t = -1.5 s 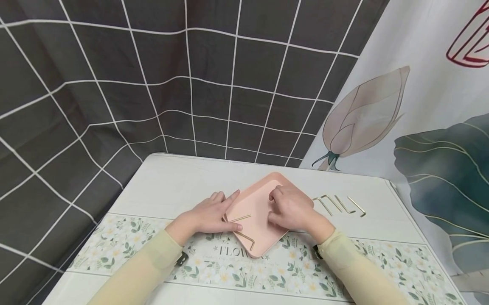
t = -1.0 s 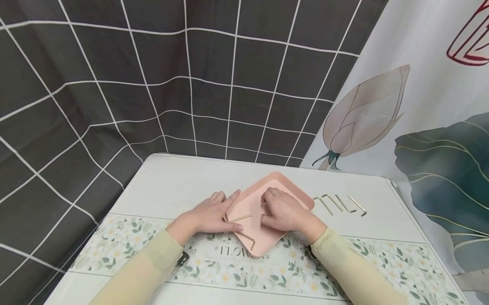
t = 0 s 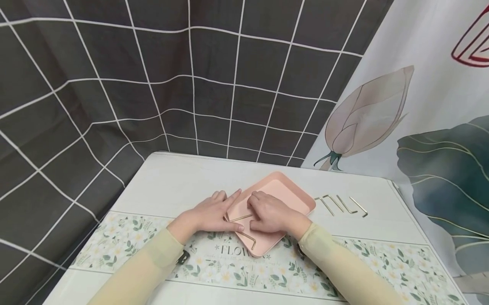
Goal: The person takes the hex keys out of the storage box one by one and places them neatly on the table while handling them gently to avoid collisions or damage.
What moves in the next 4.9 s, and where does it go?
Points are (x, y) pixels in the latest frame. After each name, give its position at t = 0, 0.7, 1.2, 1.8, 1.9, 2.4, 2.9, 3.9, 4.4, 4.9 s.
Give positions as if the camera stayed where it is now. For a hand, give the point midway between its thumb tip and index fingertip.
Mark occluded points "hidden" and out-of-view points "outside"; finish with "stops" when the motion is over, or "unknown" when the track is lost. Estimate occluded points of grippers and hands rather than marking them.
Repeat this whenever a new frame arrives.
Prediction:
gold L-shaped hex key: (238, 219) (238, 219) (238, 219) (239, 219) (239, 219) (239, 220) (240, 221) (244, 220) (249, 217) (255, 214)
right hand: (254, 216) (250, 218) (248, 218) (246, 221) (246, 221) (247, 222) (248, 224) (253, 223) (260, 220) (267, 218)

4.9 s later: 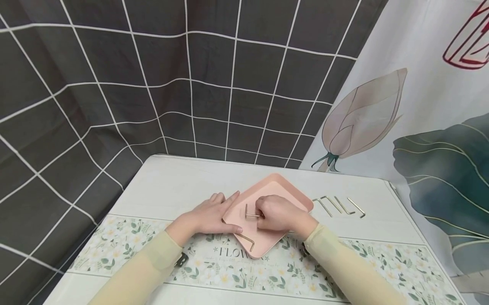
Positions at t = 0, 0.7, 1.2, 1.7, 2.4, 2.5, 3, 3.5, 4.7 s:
gold L-shaped hex key: (253, 215) (264, 212) (272, 212) (283, 211) (298, 206) (301, 205) (315, 205) (327, 208) (356, 206)
right hand: (265, 220) (275, 216) (285, 216) (296, 216) (311, 212) (313, 212) (328, 213) (341, 214) (367, 215)

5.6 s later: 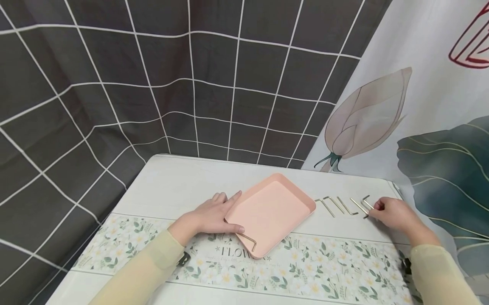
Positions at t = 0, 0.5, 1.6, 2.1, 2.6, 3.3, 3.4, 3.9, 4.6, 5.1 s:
right hand: (380, 212) (379, 212) (378, 211) (378, 205) (366, 195) (346, 188) (343, 188) (325, 189) (300, 193) (283, 199)

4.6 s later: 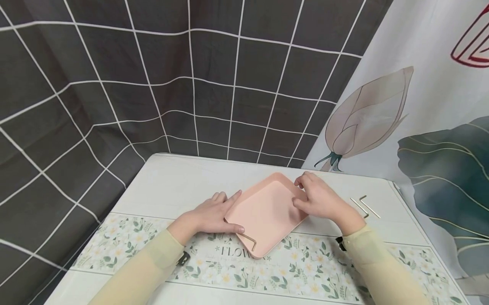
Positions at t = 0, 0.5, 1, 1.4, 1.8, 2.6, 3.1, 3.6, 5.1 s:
right hand: (300, 192) (283, 199) (272, 209) (265, 221) (261, 227) (257, 233) (255, 234) (257, 235) (261, 237)

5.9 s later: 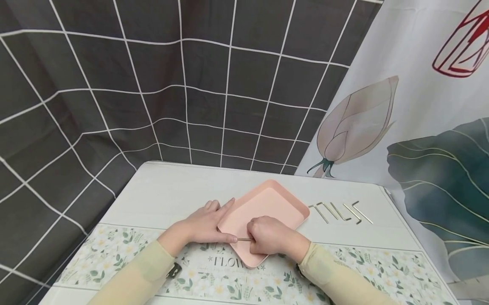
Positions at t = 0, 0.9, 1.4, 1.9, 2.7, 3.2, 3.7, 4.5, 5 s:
gold L-shaped hex key: (248, 240) (267, 221) (284, 215) (295, 214) (323, 211) (338, 211) (351, 211) (365, 213) (372, 213)
right hand: (258, 244) (277, 224) (294, 220) (305, 218) (333, 216) (348, 217) (359, 218) (375, 219) (383, 220)

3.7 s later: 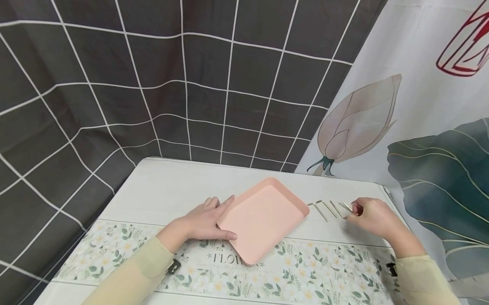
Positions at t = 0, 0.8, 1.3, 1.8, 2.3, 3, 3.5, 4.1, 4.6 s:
gold L-shaped hex key: (351, 210) (365, 211) (371, 211) (375, 213) (372, 213) (370, 213) (370, 213) (370, 213) (366, 209)
right hand: (359, 217) (374, 218) (383, 218) stops

